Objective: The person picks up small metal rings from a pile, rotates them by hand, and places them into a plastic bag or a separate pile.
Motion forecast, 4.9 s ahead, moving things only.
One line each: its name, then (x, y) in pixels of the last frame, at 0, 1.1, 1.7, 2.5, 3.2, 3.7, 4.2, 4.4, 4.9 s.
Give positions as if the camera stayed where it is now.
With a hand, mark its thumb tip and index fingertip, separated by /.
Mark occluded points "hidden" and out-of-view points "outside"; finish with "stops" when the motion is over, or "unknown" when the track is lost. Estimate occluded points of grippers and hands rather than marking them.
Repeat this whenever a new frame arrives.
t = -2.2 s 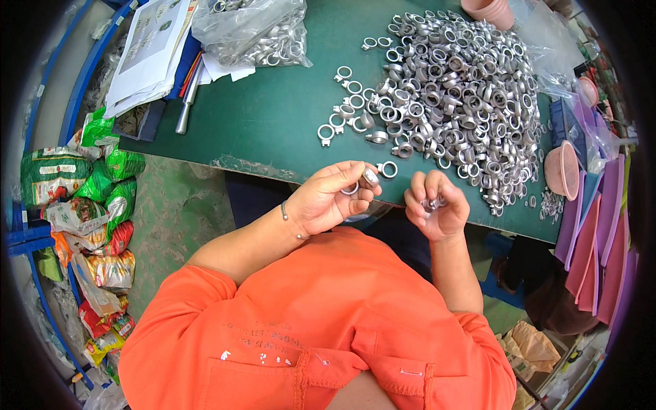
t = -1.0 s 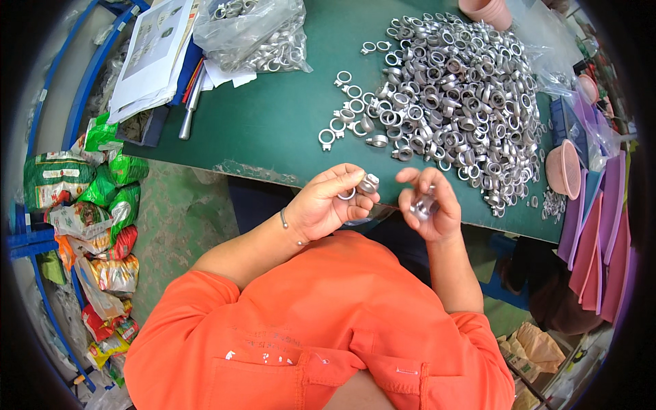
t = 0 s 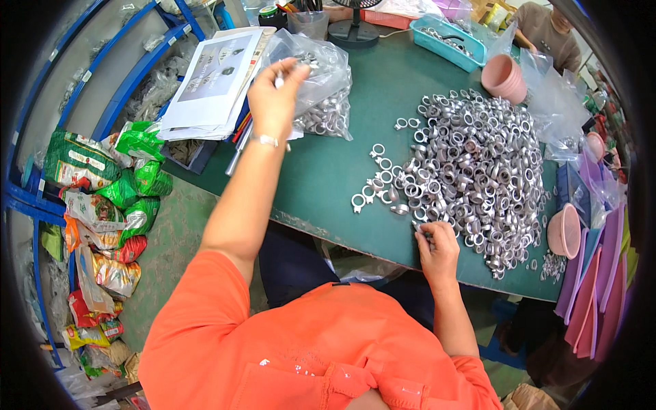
silver metal ring: (400, 209) (387, 232) (386, 230) hidden hidden hidden hidden hidden hidden
silver metal ring: hidden hidden hidden hidden (362, 236) hidden hidden hidden (389, 213)
silver metal ring: hidden hidden hidden hidden (394, 224) (394, 224) (394, 224) (395, 218) (388, 193)
left hand: (308, 69)/(295, 65) (379, 234)/(386, 228) (387, 240)/(389, 221) (346, 237)/(360, 248) (361, 249)/(362, 251) (393, 237)/(394, 220) (392, 231)/(394, 211) (392, 227)/(398, 208) (383, 219)/(383, 213)
right hand: (421, 232)/(426, 227) (422, 234)/(421, 232) (408, 243)/(423, 233) (358, 247)/(355, 234) (443, 236)/(445, 226) (402, 254)/(411, 243) (412, 256)/(421, 252) stops

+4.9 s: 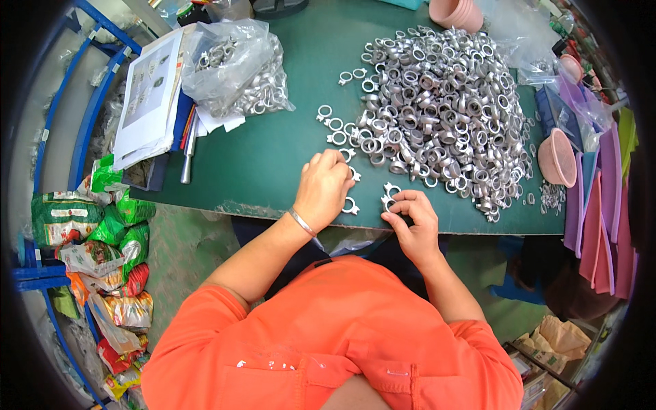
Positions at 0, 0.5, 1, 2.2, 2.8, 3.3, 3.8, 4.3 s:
silver metal ring: (390, 204) (394, 200) (415, 204) (409, 210) hidden hidden hidden hidden
silver metal ring: (393, 191) (393, 191) (393, 191) (395, 206) hidden hidden hidden hidden
silver metal ring: (354, 175) (362, 189) (308, 114) hidden hidden hidden hidden hidden
silver metal ring: (345, 155) (345, 155) (345, 155) (345, 155) (345, 155) (345, 155) (355, 193) hidden
silver metal ring: hidden hidden hidden (395, 167) (395, 167) (398, 180) (395, 208) hidden
left hand: (349, 183)/(346, 177) (351, 192)/(352, 169) (287, 119)/(301, 112) (354, 220)/(363, 201) (341, 170)/(338, 166) (342, 199)/(340, 174) (341, 194)/(360, 181) (358, 129)/(374, 113)
right hand: (387, 216)/(395, 211) (398, 211)/(401, 205) (412, 203)/(407, 194) (395, 215)/(391, 198) (406, 176)/(407, 168) (403, 195)/(409, 185) (405, 214)/(400, 205) (419, 154)/(414, 130)

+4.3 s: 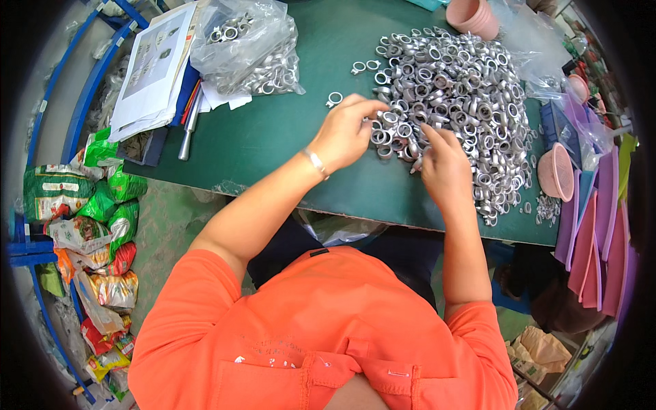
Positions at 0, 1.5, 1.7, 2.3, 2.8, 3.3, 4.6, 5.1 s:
silver metal ring: hidden (385, 190) (382, 196) (414, 215) hidden hidden hidden hidden
silver metal ring: hidden (325, 159) (325, 159) (325, 159) (325, 159) (325, 159) (341, 189) hidden
left hand: (368, 121)/(386, 106) (358, 215)/(357, 202) (355, 214)/(357, 206) (321, 193)/(331, 205) (319, 216)/(333, 223) (333, 218)/(333, 217) (334, 191)/(346, 174) (359, 171)/(352, 162)
right hand: (426, 152)/(424, 128) (385, 203)/(388, 197) (384, 208)/(387, 203) (423, 206)/(407, 202) (356, 201)/(341, 187) (367, 219)/(368, 196) (428, 204)/(427, 188) (398, 208)/(405, 191)

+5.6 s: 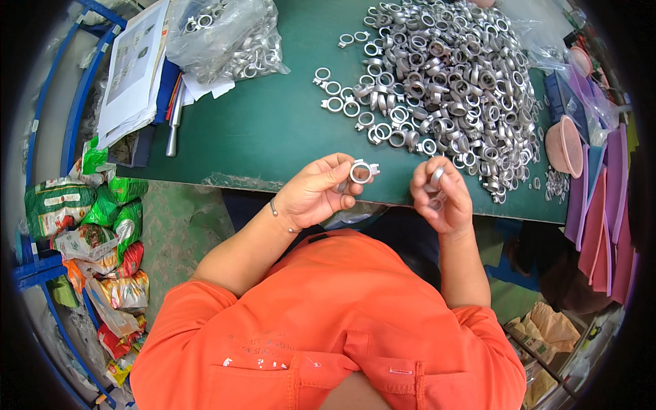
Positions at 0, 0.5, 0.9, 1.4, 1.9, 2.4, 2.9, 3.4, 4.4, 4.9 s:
silver metal ring: (362, 172) (365, 184) (345, 193) hidden hidden hidden hidden hidden hidden hidden
silver metal ring: (436, 178) (405, 174) (416, 191) hidden hidden hidden hidden hidden hidden hidden
handful of silver rings: hidden hidden hidden hidden (333, 168) (342, 174) (330, 200) (334, 188) (327, 220) hidden
left hand: (343, 161)/(355, 165) (349, 178)/(357, 172) (353, 178)/(352, 180) (373, 153)/(372, 148) (338, 171)/(339, 156) (362, 184)/(363, 164) (340, 167)/(368, 169) (357, 177)/(351, 174) (334, 193)/(351, 203) (314, 190)/(323, 198)
right hand: (449, 174)/(429, 162) (390, 182)/(397, 160) (399, 187)/(412, 176) (400, 160)/(401, 154) (387, 184)/(405, 174) (385, 199)/(393, 177) (451, 157)/(433, 164) (375, 170)/(385, 165) (347, 198)/(350, 188) (410, 161)/(405, 145)

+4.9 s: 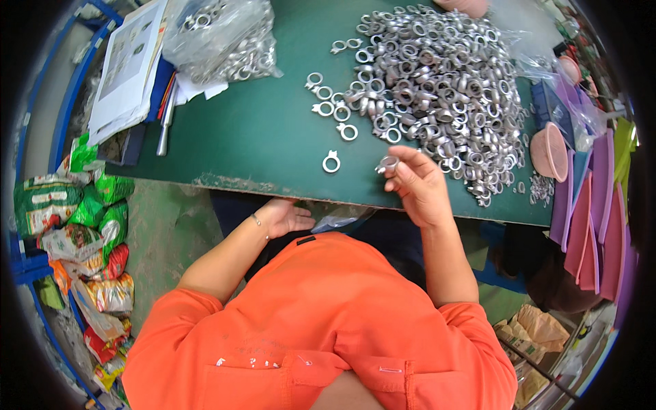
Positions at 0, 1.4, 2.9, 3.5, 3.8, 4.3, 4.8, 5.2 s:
silver metal ring: (331, 163) (315, 162) hidden hidden hidden hidden hidden hidden
silver metal ring: hidden hidden hidden (334, 181) (330, 190) (335, 191) (347, 188) (344, 186)
silver metal ring: hidden hidden hidden (387, 175) (385, 174) (377, 182) (384, 191) hidden
left hand: (302, 193)/(310, 201) (337, 149)/(338, 139) (309, 207)/(320, 212) (328, 223)/(330, 218) (336, 196)/(327, 183) (339, 199)/(337, 183) (327, 182)/(343, 180) (340, 198)/(335, 166)
right hand: (398, 165)/(394, 149) (455, 178)/(444, 176) (338, 105)/(345, 87) (407, 163)/(412, 153) (383, 185)/(392, 174) (380, 187)/(381, 183) (387, 184)/(378, 179) (380, 165)/(389, 162)

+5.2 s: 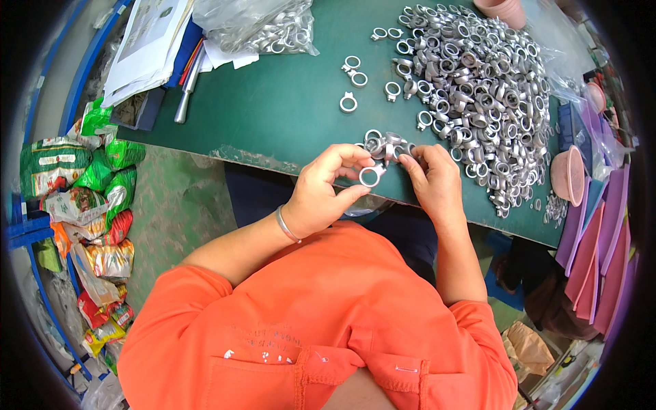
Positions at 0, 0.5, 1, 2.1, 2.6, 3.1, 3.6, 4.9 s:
silver metal ring: hidden hidden hidden (398, 158) (396, 161) (424, 161) (349, 189) hidden
left hand: (366, 189)/(366, 155) (365, 179)/(362, 141) (366, 165)/(360, 150) (357, 141)/(372, 136) (354, 152)/(372, 141) (363, 175)/(381, 169) (353, 164)/(375, 182) (381, 192)/(378, 176)
right hand: (409, 159)/(418, 159) (415, 165)/(428, 155) (447, 152)/(439, 140) (446, 148)/(437, 139) (402, 159)/(404, 156) (413, 174)/(414, 154) (369, 196)/(368, 181) (404, 177)/(392, 173)

